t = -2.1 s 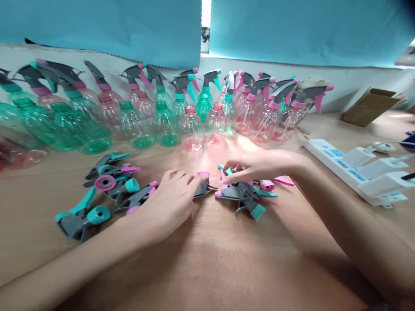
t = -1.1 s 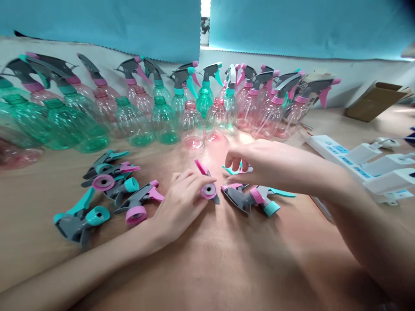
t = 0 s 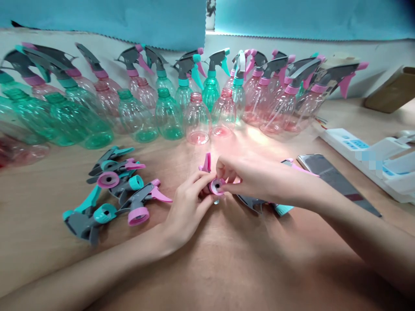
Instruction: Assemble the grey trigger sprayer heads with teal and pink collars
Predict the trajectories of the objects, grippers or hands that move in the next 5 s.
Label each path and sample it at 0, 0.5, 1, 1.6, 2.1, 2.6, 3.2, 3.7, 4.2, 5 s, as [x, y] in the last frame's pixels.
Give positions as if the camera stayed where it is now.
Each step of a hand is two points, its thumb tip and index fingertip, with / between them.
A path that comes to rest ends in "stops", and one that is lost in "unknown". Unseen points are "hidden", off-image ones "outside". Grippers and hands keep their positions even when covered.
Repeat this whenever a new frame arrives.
grey sprayer head with pink collar: [213, 182] [219, 189] [218, 188] [214, 185] [213, 186] [215, 187] [215, 185] [216, 185] [214, 185] [213, 188]
left hand: [217, 193]/[225, 183] [218, 197]/[223, 191] [217, 195]/[220, 193] [212, 193]/[216, 192] [214, 194]/[216, 193] [222, 197]/[223, 190] [221, 196]/[223, 190] [220, 196]/[223, 190] [216, 194]/[220, 187] [215, 196]/[220, 191]
right hand: [223, 188]/[223, 182] [225, 201]/[218, 177] [229, 199]/[221, 186] [224, 193]/[220, 184] [227, 188]/[216, 189] [226, 185]/[222, 178] [227, 189]/[232, 180] [223, 191]/[231, 178] [226, 191]/[231, 181] [228, 189]/[228, 192]

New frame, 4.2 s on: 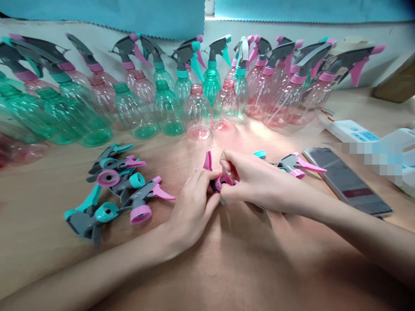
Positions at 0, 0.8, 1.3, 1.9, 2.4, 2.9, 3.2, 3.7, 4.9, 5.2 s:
left hand: [219, 191]/[223, 184] [218, 192]/[223, 188] [219, 193]/[222, 189] [225, 193]/[224, 188] [226, 194]/[228, 185] [228, 195]/[231, 183] [228, 194]/[231, 182] [227, 195]/[230, 183] [226, 194]/[227, 192] [229, 196]/[232, 186]
right hand: [229, 188]/[235, 178] [232, 186]/[232, 189] [232, 192]/[233, 198] [252, 161]/[267, 149] [233, 174]/[245, 162] [251, 182]/[253, 176] [250, 175]/[250, 170] [236, 183]/[236, 181] [235, 190]/[204, 151] [240, 191]/[214, 155]

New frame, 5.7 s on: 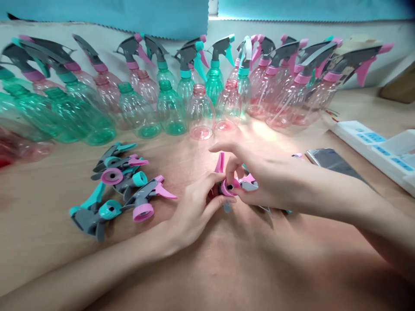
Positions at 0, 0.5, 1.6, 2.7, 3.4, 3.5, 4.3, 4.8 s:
grey sprayer head with pink collar: [225, 185] [228, 192] [124, 199] stops
grey sprayer head with pink collar: [251, 184] [251, 184] [258, 197] [216, 193] [215, 196] [212, 195] [212, 199] [215, 196]
left hand: [228, 195]/[232, 189] [236, 203]/[234, 194] [172, 191]/[185, 181] [218, 201]/[224, 196] [215, 207]/[211, 213] [210, 204]/[208, 211] [210, 207]/[211, 209] [216, 206]/[217, 201]
right hand: [237, 190]/[212, 155] [239, 196]/[230, 189] [266, 199]/[249, 175] [243, 184]/[245, 192] [230, 206]/[229, 207] [228, 205]/[229, 204] [227, 203]/[228, 207] [237, 184]/[240, 183]

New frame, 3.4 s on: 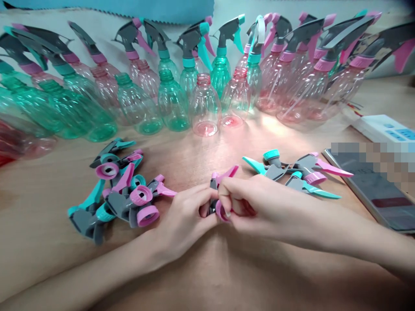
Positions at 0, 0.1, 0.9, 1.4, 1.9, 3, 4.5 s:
left hand: [220, 211]/[215, 218] [214, 208]/[212, 216] [214, 211]/[215, 214] [220, 210]/[222, 205] [230, 213]/[226, 205] [230, 214]/[228, 205] [227, 213]/[225, 213]
right hand: [236, 212]/[236, 216] [234, 212]/[236, 212] [234, 209]/[234, 216] [246, 189]/[250, 188] [231, 198]/[234, 197] [242, 203]/[235, 202] [238, 210]/[230, 203]

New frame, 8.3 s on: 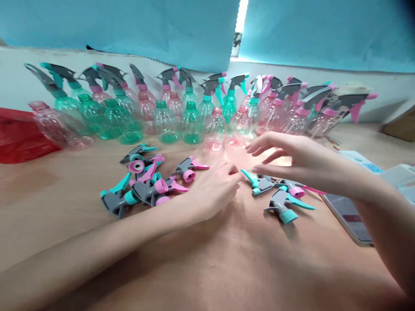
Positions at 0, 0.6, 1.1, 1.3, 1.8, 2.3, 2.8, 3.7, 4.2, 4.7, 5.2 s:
grey sprayer head with teal collar: [263, 183] [261, 183] [232, 192] [222, 189] [215, 185] [215, 193] [221, 191] [218, 190] stops
left hand: [237, 183]/[244, 184] [268, 205]/[268, 191] [223, 201]/[228, 201] [220, 200]/[222, 193] [215, 201]/[223, 190] [217, 201]/[222, 188] [222, 203]/[229, 186] [220, 202]/[229, 188] [220, 203]/[226, 190] [219, 204]/[224, 195] [214, 203]/[226, 190]
right hand: [253, 172]/[248, 158] [261, 175]/[256, 170] [232, 188]/[241, 185] [222, 196]/[234, 193] [218, 190]/[218, 181] [227, 189]/[228, 178] [226, 199]/[229, 188] [229, 209]/[231, 194] [228, 205]/[228, 195] [234, 201]/[226, 202] [236, 192]/[233, 180]

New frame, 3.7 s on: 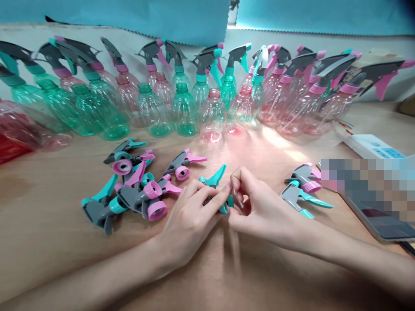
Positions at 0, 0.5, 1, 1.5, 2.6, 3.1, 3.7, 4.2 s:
left hand: [224, 206]/[234, 189] [223, 208]/[230, 192] [222, 208]/[227, 197] [216, 207]/[230, 192] [218, 209]/[229, 196] [215, 207]/[227, 195] [217, 207]/[224, 208] [220, 209]/[230, 196]
right hand: [234, 214]/[237, 198] [233, 210]/[233, 198] [241, 205]/[232, 208] [242, 194]/[239, 181] [241, 198]/[234, 199] [239, 203]/[227, 194] [233, 208]/[220, 203] [232, 207]/[222, 189]

